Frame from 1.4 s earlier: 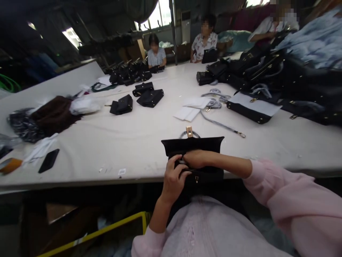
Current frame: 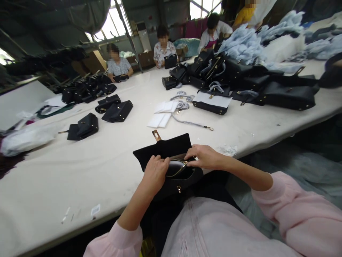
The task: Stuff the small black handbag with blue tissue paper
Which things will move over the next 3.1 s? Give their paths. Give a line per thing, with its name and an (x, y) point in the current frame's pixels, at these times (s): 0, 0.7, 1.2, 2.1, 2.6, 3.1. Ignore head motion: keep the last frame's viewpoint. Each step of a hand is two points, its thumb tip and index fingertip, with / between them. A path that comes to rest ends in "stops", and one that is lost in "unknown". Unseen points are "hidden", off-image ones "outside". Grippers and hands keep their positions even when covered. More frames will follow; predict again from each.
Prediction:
small black handbag with gold clasp: (171, 168) (168, 167) (170, 170) (170, 170) (165, 173) (171, 157)
left hand: (164, 167)/(168, 166) (175, 171)/(181, 175) (176, 168)/(181, 167) (181, 157)/(180, 158) (180, 159)/(178, 162) (151, 166)/(156, 167)

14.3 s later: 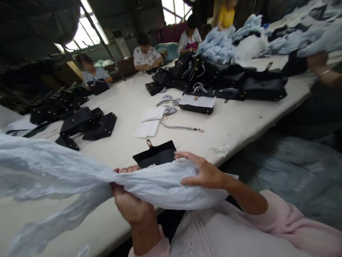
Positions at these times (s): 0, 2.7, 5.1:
pale blue tissue paper: (120, 182) (175, 143) (153, 172)
right hand: (184, 182)/(178, 157) (189, 175)/(181, 145) (163, 161)/(153, 161)

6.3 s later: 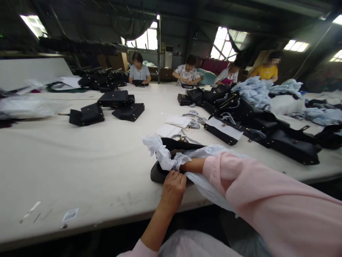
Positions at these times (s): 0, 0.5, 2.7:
pale blue tissue paper: (185, 165) (186, 166) (174, 162)
left hand: (183, 178)/(186, 180) (181, 176)/(184, 176) (176, 176)/(185, 173)

